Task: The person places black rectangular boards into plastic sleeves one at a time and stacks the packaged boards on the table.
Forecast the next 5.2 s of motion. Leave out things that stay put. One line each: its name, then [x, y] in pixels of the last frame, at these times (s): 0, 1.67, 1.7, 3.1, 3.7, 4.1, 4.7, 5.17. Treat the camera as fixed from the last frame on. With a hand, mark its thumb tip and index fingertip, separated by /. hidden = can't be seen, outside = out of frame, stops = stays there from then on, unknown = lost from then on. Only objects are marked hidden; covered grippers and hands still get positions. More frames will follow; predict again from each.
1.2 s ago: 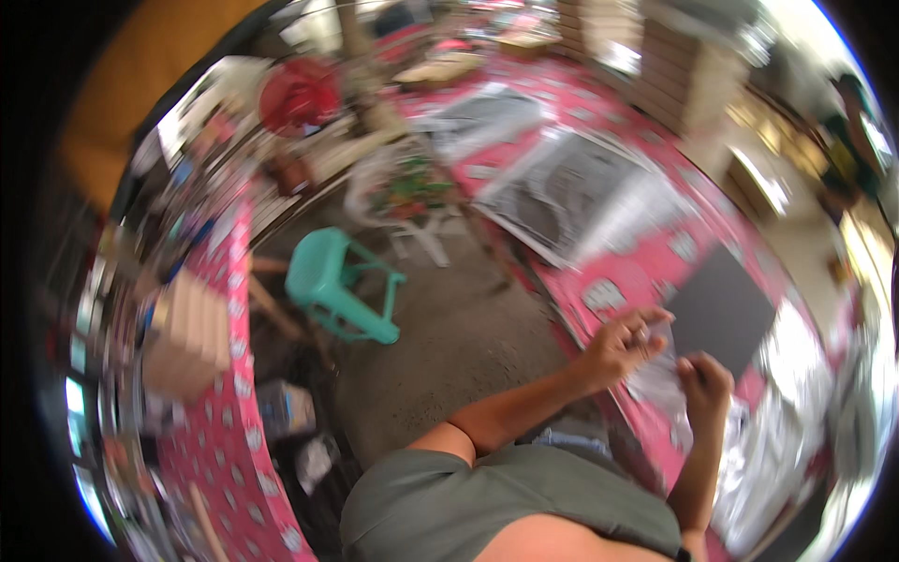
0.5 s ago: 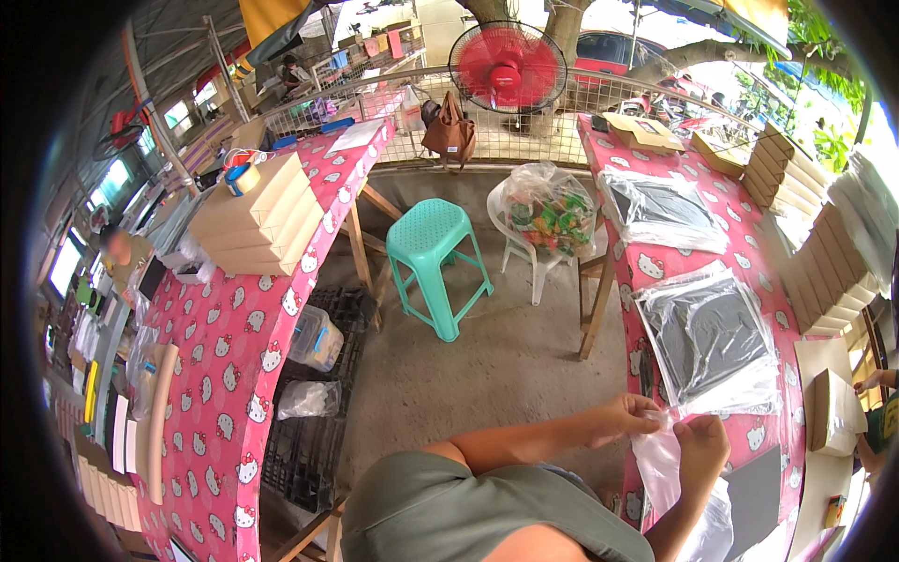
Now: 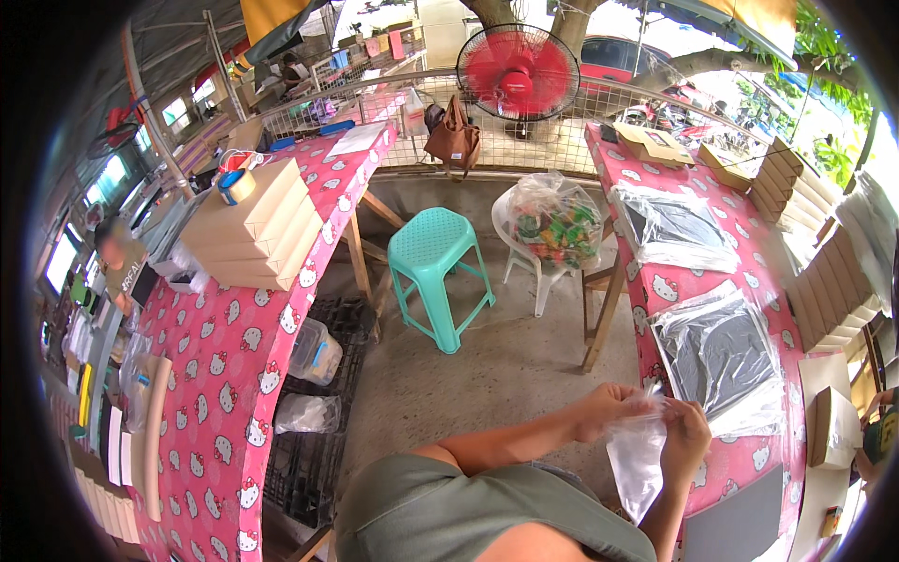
clear plastic sleeve: [636, 457] [695, 438] [722, 443] outside outside hidden [811, 502] outside
black and white rectangular board: [735, 523] [735, 523] [735, 523] [735, 523] outside [780, 540] [790, 492] outside
left hand: [645, 408]/[654, 388] [623, 325]/[659, 345] [636, 321]/[684, 344] [695, 496]/[692, 505] [675, 510]/[677, 506] [813, 436]/[820, 452] [755, 457]/[752, 454] [654, 525]/[655, 514]
right hand: [669, 411]/[671, 410] [677, 514]/[672, 486] [700, 513]/[693, 485] outside outside unknown

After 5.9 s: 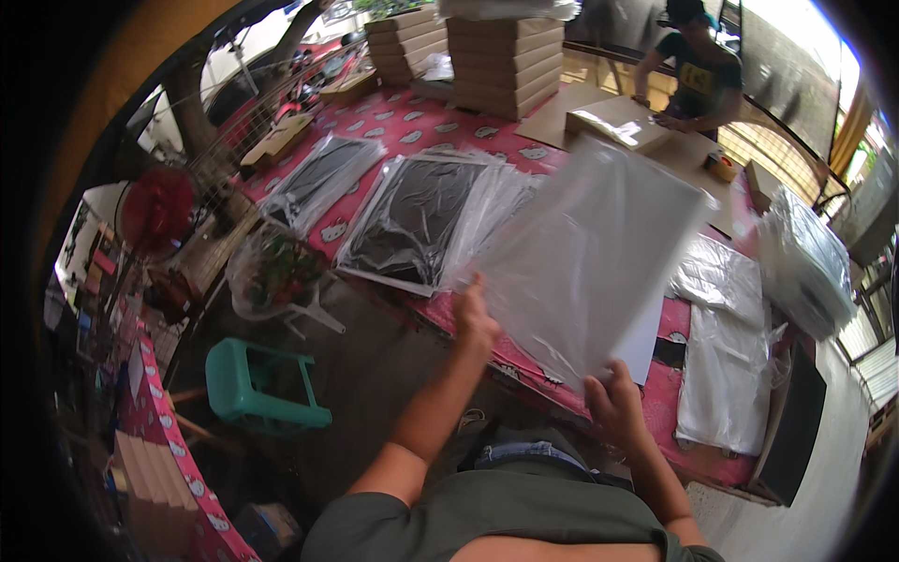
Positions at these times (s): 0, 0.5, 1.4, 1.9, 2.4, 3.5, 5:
clear plastic sleeve: [587, 260] [424, 213] [425, 221] stops
black and white rectangular board: [587, 264] [422, 216] [426, 224] stops
clear plastic sleeve: hidden [732, 384] [641, 378] [661, 429] [686, 432] [655, 429] [598, 378]
left hand: [477, 271]/[479, 274] [340, 222]/[336, 229] [599, 302]/[598, 307] [636, 389]/[640, 356] [612, 405]/[623, 381] [579, 387]/[587, 360] [528, 338]/[530, 331]
right hand: [592, 388]/[605, 371] [693, 413]/[701, 412] [696, 382]/[697, 370] [667, 381]/[670, 381] [709, 378]/[715, 376] [712, 371]/[713, 366] [651, 393]/[650, 387]

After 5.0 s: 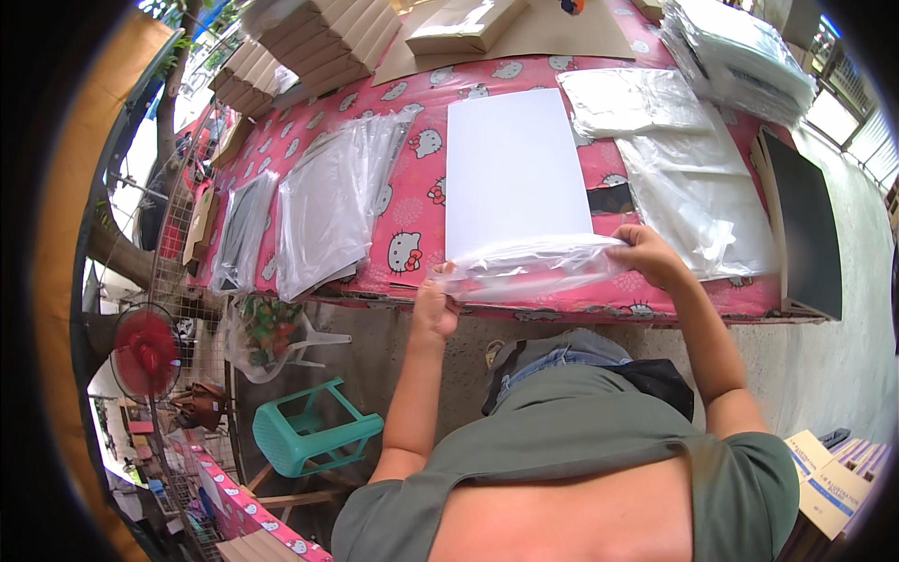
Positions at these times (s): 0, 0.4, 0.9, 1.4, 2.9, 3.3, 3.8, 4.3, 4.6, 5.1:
clear plastic sleeve: [531, 267] [525, 247] [516, 255] [504, 70] [289, 159] [317, 211] [314, 232] stops
black and white rectangular board: [515, 171] [505, 176] [467, 239] [499, 95] [294, 178] [316, 225] [317, 242] stops
clear plastic sleeve: hidden hidden hidden hidden hidden [698, 214] [698, 214] [702, 216] [625, 252] [604, 273]
left hand: [449, 263]/[451, 255] [458, 254]/[451, 254] [389, 288]/[390, 263] [410, 187]/[416, 181] [302, 249]/[278, 246] [284, 273]/[285, 299] [417, 239]/[402, 228] [561, 243]/[539, 189] [592, 253]/[590, 226] [536, 202]/[534, 199]
right hand: [609, 255]/[607, 248] [595, 237]/[603, 236] [656, 191]/[634, 171] [578, 121]/[577, 131] [502, 280]/[499, 266] [710, 209]/[727, 207] [709, 209]/[713, 209] [666, 195]/[668, 184] [609, 240]/[617, 201] [587, 276]/[595, 243]

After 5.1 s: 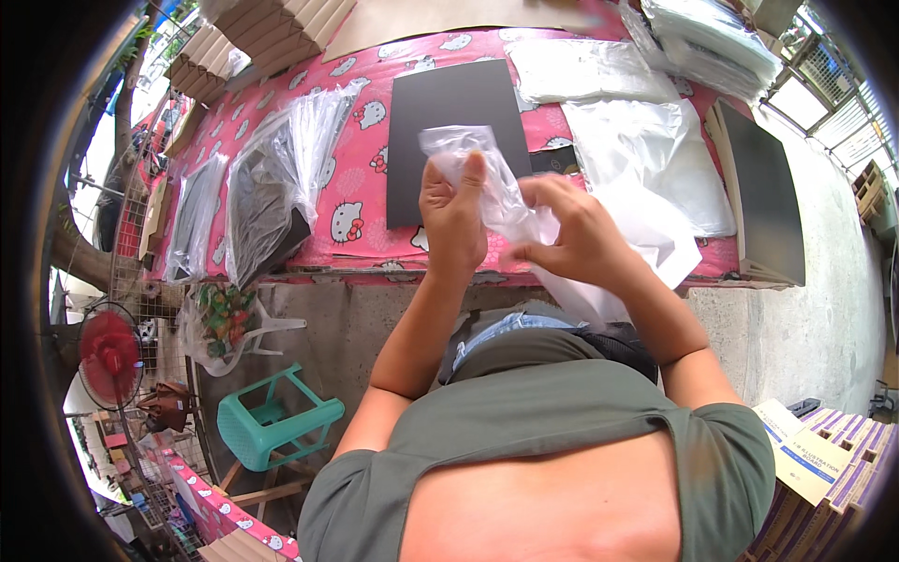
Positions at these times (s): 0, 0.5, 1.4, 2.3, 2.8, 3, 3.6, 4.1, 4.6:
clear plastic sleeve: [541, 225] [527, 209] [442, 431] outside outside outside [491, 409] [484, 309] [369, 319]
clear plastic sleeve: hidden hidden [599, 226] [680, 229] [737, 234] [835, 193] [726, 176] stops
left hand: [466, 156]/[465, 153] [458, 178]/[472, 184] [375, 483]/[380, 477] unknown
right hand: [523, 228]/[530, 195] [566, 188]/[576, 171] [654, 182]/[657, 175] [561, 257]/[558, 249] [730, 174]/[725, 165] [841, 130]/[837, 121] [674, 185]/[672, 184] [510, 308]/[456, 187] [362, 312]/[401, 230]

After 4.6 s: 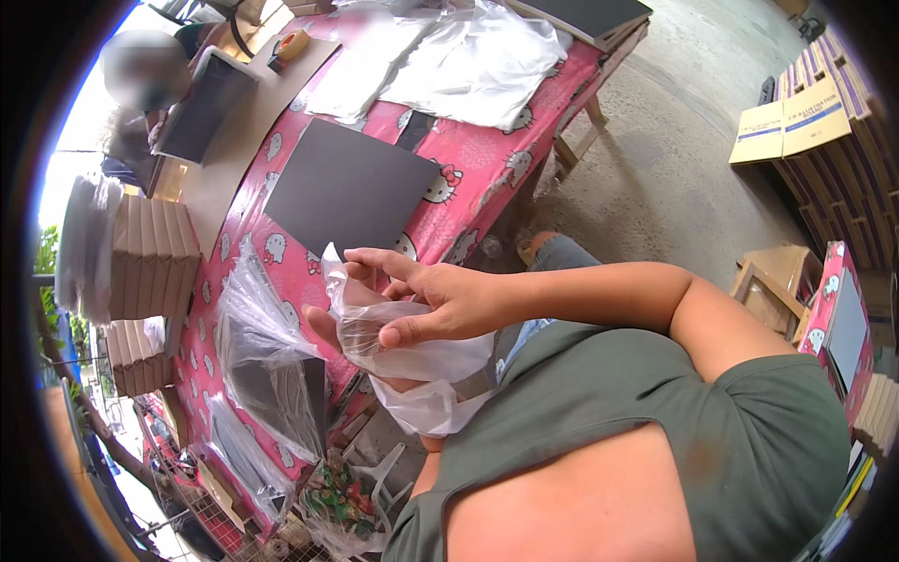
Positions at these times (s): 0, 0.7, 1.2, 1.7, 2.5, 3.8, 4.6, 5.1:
clear plastic sleeve: [407, 351] [415, 261] [388, 287] [314, 365] [402, 303] [382, 243] [304, 329] [279, 176]
black and white rectangular board: [351, 190] [351, 190] [351, 190] [351, 190] [351, 190] [351, 190] [346, 268] [302, 172]
left hand: [317, 306]/[353, 259] [350, 287]/[351, 275] [376, 286]/[394, 285] [264, 429]/[256, 383] [387, 372]/[392, 337] [351, 289]/[353, 293] [286, 402]/[260, 366] [317, 277]/[327, 273]
right hand: [389, 341]/[356, 265] [443, 229]/[437, 225] [401, 233]/[406, 242] [519, 266]/[504, 269] [465, 183]/[444, 197] [427, 165]/[428, 153] [440, 89]/[423, 76] [391, 155]/[394, 154]

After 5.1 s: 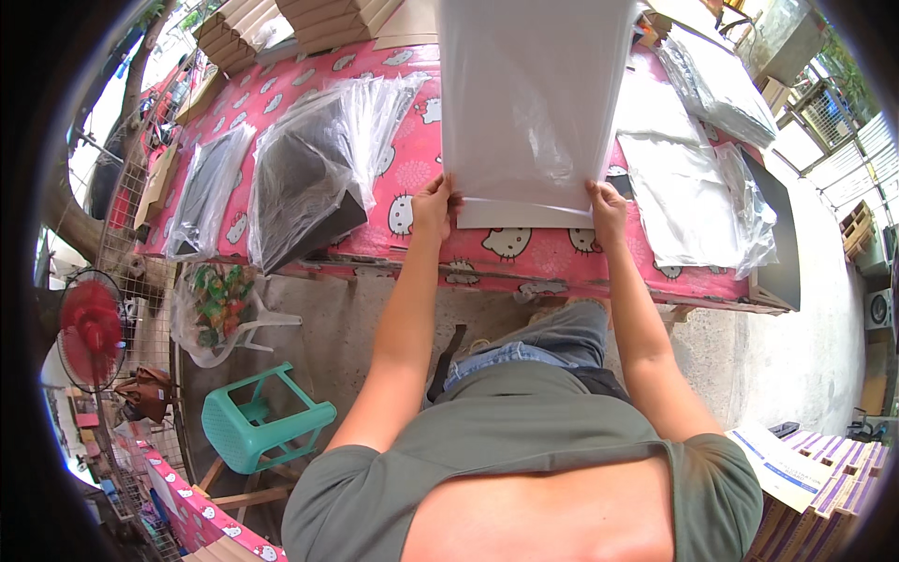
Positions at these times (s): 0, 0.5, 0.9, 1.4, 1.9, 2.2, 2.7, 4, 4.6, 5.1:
clear plastic sleeve: [531, 91] [514, 241] [527, 241] [498, 250] [262, 122] [282, 181] [297, 195] stops
black and white rectangular board: [531, 105] [512, 247] [524, 244] [497, 254] [261, 126] [280, 184] [298, 199] stops
clear plastic sleeve: [749, 208] [749, 208] [749, 208] [749, 208] [749, 208] [749, 205] [588, 223] [558, 284] [490, 334] [513, 320]
left hand: [443, 171]/[448, 177] [434, 319]/[431, 311] [434, 300]/[421, 299] [427, 306]/[433, 300] [214, 224]/[215, 219] [232, 240]/[229, 262] [476, 273]/[464, 208] [498, 280]/[499, 257] [369, 287]/[400, 276] [394, 294]/[440, 268]
right hand: [585, 176]/[585, 177] [592, 304]/[589, 306] [587, 322]/[605, 291] [575, 349]/[578, 349] [512, 285]/[506, 261] [722, 230]/[739, 242] [560, 251]/[549, 244] [644, 224]/[630, 220] [589, 328]/[571, 321] [604, 303]/[591, 295]

